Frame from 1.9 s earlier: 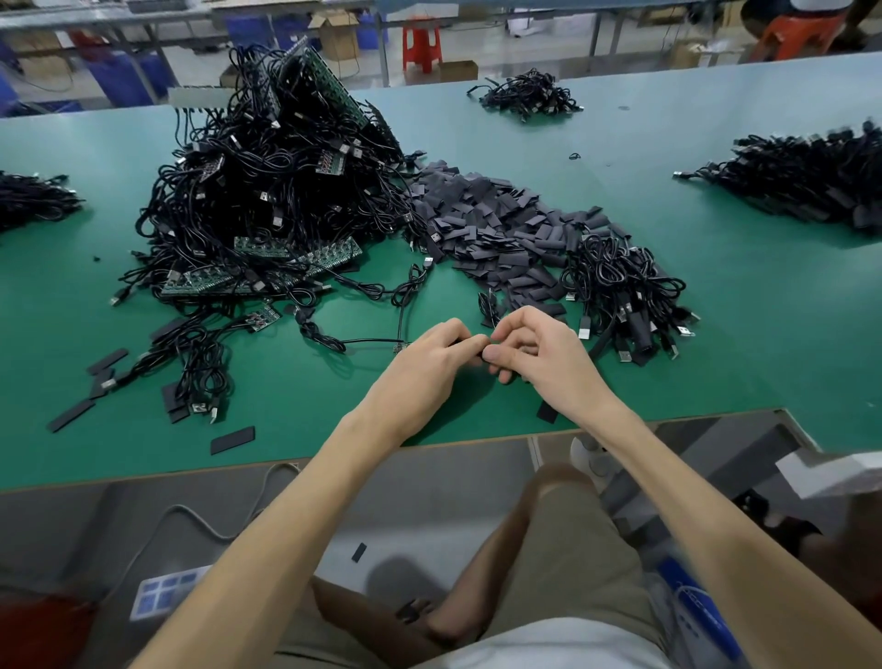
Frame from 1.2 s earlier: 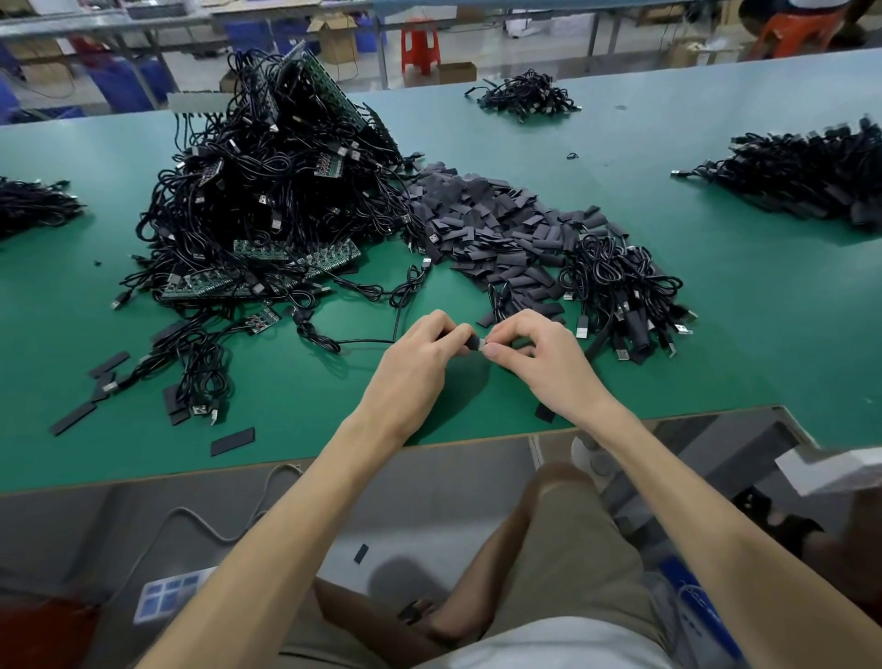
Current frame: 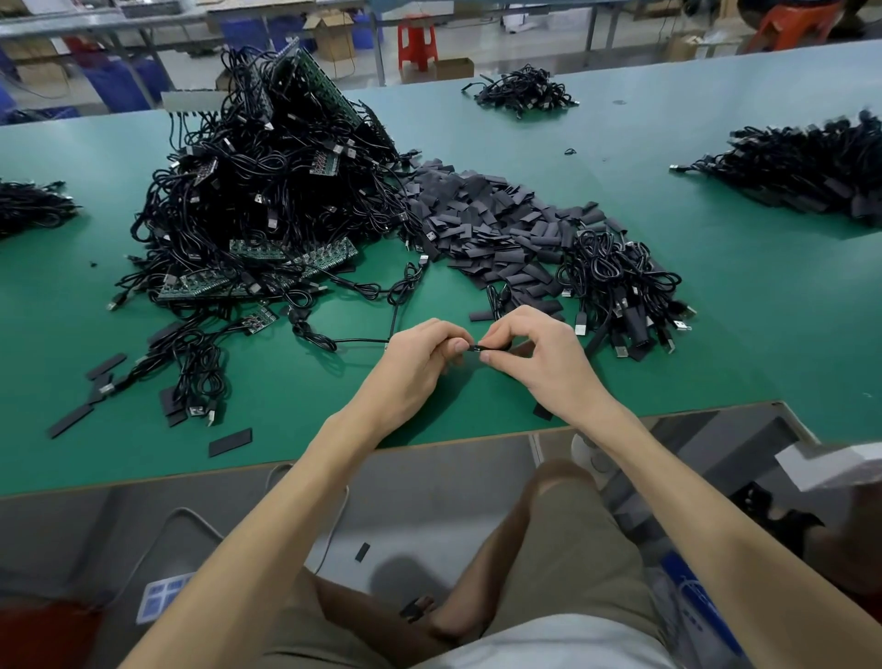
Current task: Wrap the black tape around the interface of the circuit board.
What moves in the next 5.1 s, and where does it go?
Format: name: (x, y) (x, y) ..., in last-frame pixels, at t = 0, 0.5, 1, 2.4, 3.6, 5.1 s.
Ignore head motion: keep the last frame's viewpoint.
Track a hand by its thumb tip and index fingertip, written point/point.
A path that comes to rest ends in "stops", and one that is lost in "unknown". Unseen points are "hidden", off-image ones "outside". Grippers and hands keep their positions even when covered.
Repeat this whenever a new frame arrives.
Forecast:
black USB cable with small circuit board: (499, 299) (499, 299) (501, 299) (502, 303) (491, 321) (475, 309)
flat black tape sleeve: (467, 346) (462, 343) (461, 346) (462, 341) (456, 335) (472, 395)
left hand: (461, 337)/(465, 345) (454, 342)/(467, 341) (460, 348)/(472, 341) (460, 347)/(461, 335) (439, 326)/(454, 325) (479, 280)/(474, 302)
right hand: (486, 358)/(492, 355) (481, 353)/(480, 343) (485, 350)/(483, 352) (486, 347)/(486, 351) (502, 313)/(491, 309) (501, 314)/(493, 318)

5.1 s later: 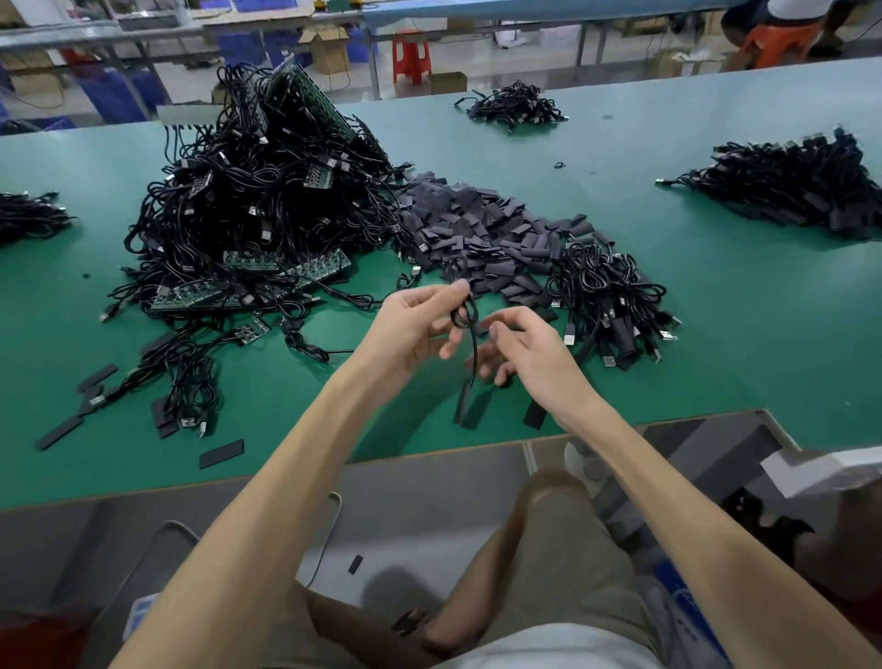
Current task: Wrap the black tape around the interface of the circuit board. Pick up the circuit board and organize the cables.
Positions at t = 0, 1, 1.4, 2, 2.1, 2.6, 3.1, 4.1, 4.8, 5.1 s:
black USB cable with small circuit board: (305, 346) (305, 346) (292, 339) (355, 341) (437, 351) (370, 334) (377, 334) (429, 340) (432, 337) (447, 329)
black USB cable with small circuit board: (407, 281) (399, 300) (393, 299) (427, 309) (425, 304) (425, 311) (425, 311) (466, 336) (463, 378) (386, 394)
left hand: (469, 292)/(465, 313) (405, 307)/(412, 300) (412, 382)/(386, 348) (453, 342)/(449, 357) (444, 335)/(436, 337) (468, 353)/(462, 349) (465, 357)/(457, 361) (333, 319)/(330, 322) (402, 330)/(406, 343) (322, 320)/(326, 324)
right hand: (492, 324)/(483, 328) (477, 343)/(473, 349) (476, 345)/(472, 351) (470, 361)/(474, 358) (474, 356)/(479, 349) (475, 361)/(481, 354) (475, 363)/(488, 362) (525, 316)/(514, 316) (504, 320)/(498, 320) (525, 309)/(520, 302)

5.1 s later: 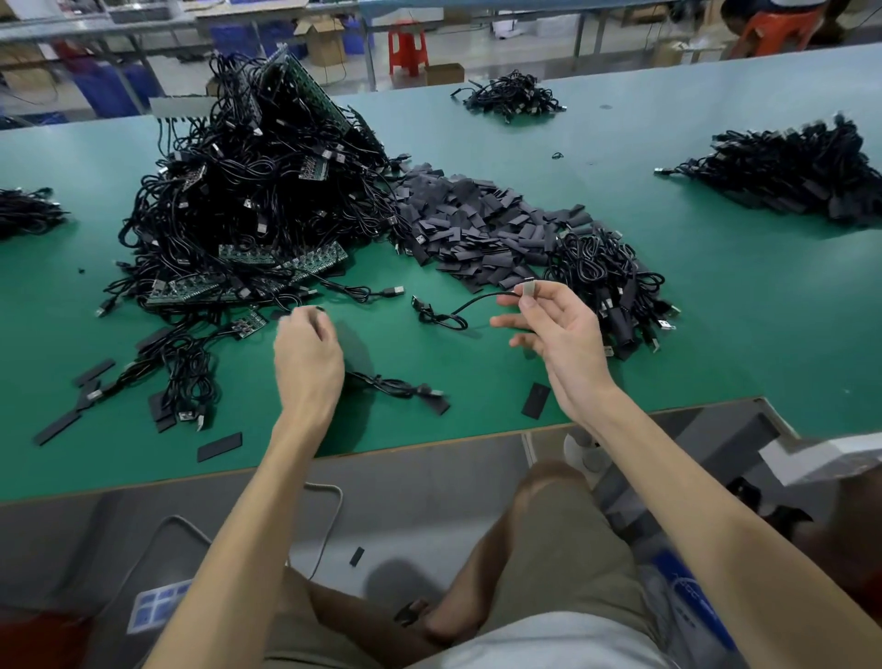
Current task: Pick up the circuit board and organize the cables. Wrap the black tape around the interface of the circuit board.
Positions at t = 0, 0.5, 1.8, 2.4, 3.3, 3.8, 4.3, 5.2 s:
black USB cable with small circuit board: (444, 319) (445, 320) (421, 315) (482, 360) (476, 382) (464, 375) (459, 375) (450, 370)
black USB cable with small circuit board: (383, 385) (332, 380) stops
flat black tape sleeve: (436, 403) (436, 403) (460, 336) (439, 322) (467, 334) (469, 324) (465, 326) (460, 330)
left hand: (319, 312)/(323, 316) (457, 384)/(451, 368) (470, 340)/(471, 337) (435, 318)/(454, 314) (479, 342)/(478, 321) (459, 331)/(465, 326) (457, 337)/(463, 323) (443, 341)/(455, 331)
right hand: (522, 299)/(517, 292) (522, 300)/(516, 293) (504, 315)/(502, 307) (530, 302)/(501, 297) (481, 324)/(483, 343) (484, 322)/(471, 333) (482, 328)/(469, 331) (483, 330)/(490, 336)

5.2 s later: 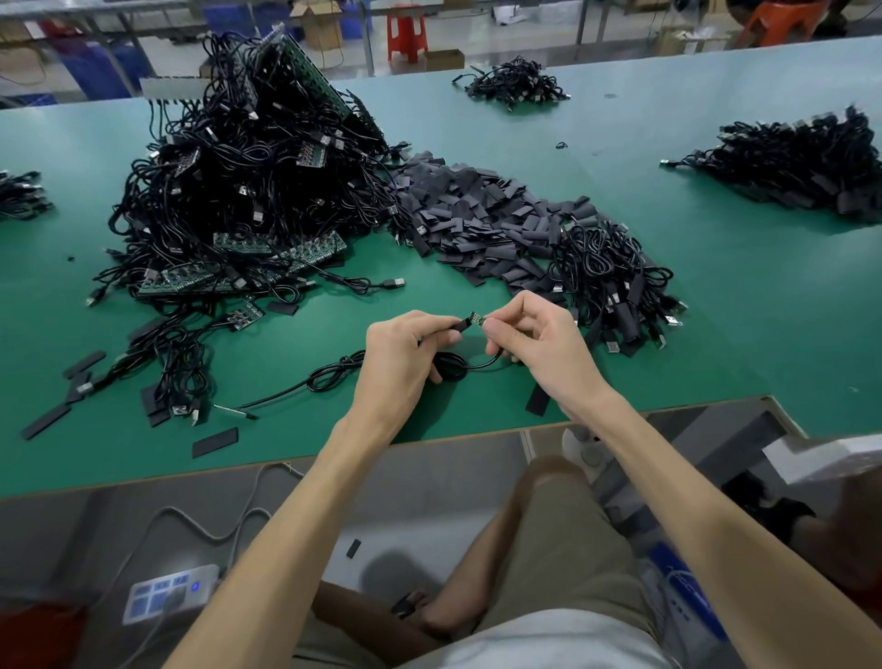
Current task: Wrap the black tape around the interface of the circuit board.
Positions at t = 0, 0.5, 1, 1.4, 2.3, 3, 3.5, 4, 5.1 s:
flat black tape sleeve: (463, 324) (462, 333) (460, 338) (463, 338) (461, 338) (460, 336) (463, 340) (454, 331) (465, 342)
right hand: (487, 325)/(493, 331) (481, 337)/(491, 342) (475, 341)/(485, 345) (482, 333)/(489, 340) (483, 332)/(490, 341) (485, 328)/(490, 338) (482, 331)/(487, 342) (476, 337)/(475, 329) (477, 354)/(479, 345)

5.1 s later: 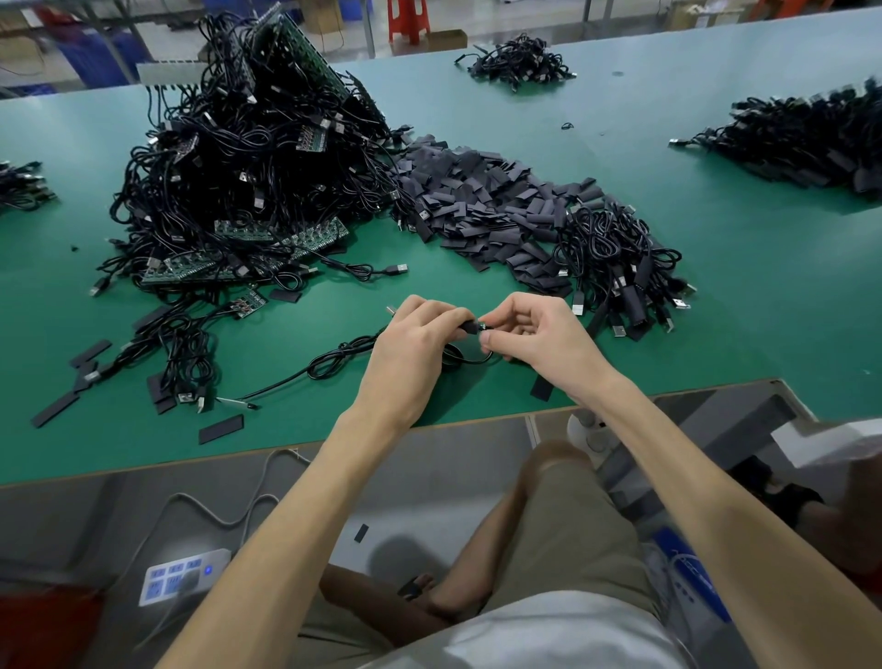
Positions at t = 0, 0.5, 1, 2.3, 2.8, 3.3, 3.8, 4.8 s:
black USB cable with small circuit board: (452, 357) (452, 360) (462, 364) (467, 372) (471, 378) (466, 373) (464, 374) (470, 352)
flat black tape sleeve: (469, 327) (469, 327) (472, 325) (467, 318) (469, 327) (462, 318) (461, 316) (458, 275)
left hand: (451, 338)/(465, 321) (457, 335)/(465, 322) (460, 335)/(464, 318) (444, 328)/(459, 310) (446, 334)/(465, 316) (457, 327)/(455, 309) (456, 323)/(458, 307) (422, 289)/(420, 281)
right hand: (481, 339)/(483, 330) (479, 340)/(482, 330) (488, 325)/(485, 325) (482, 326)/(485, 322) (482, 330)/(484, 333) (483, 320)/(486, 326) stops

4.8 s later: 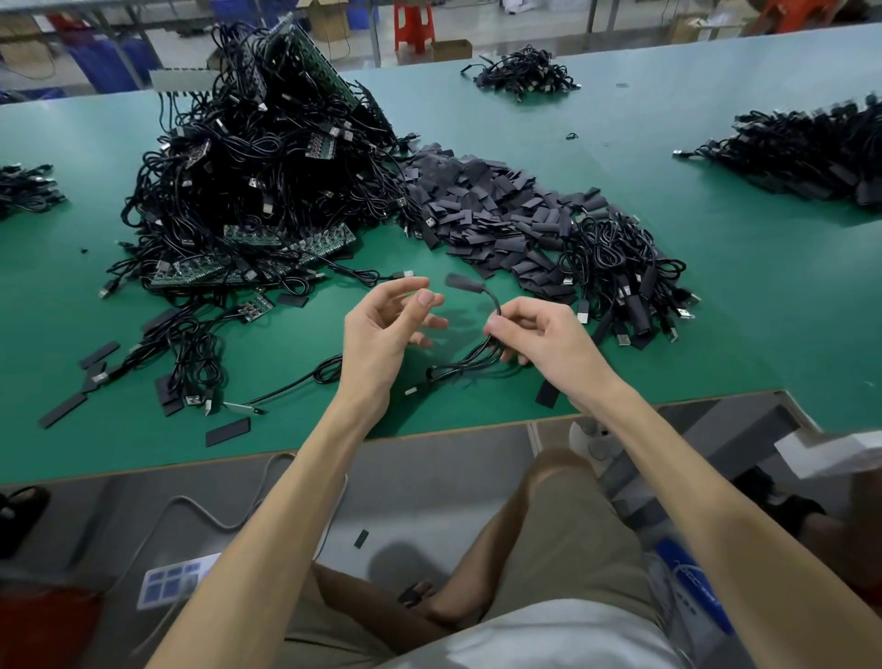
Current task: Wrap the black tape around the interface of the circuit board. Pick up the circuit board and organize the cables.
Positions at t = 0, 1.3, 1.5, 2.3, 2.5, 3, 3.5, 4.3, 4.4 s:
black USB cable with small circuit board: (475, 359) (589, 248) hidden hidden hidden hidden hidden hidden hidden
black USB cable with small circuit board: (327, 371) (327, 371) (327, 371) (405, 326) (443, 305) (466, 288) (517, 267) (546, 270) (543, 271)
left hand: (429, 296)/(427, 288) (573, 231)/(578, 226) (484, 266)/(497, 254) (417, 306)/(419, 317) (450, 286)/(449, 291) (458, 267)/(437, 280) (485, 305)/(489, 265) (514, 322)/(508, 322) (511, 326)/(502, 325)
right hand: (489, 324)/(488, 335) (501, 313)/(497, 318) (500, 317)/(491, 313) (494, 320)/(487, 320) (484, 321)/(482, 324) (466, 346)/(471, 344) (518, 295)/(502, 300) (536, 281)/(515, 285) (533, 281)/(514, 283)

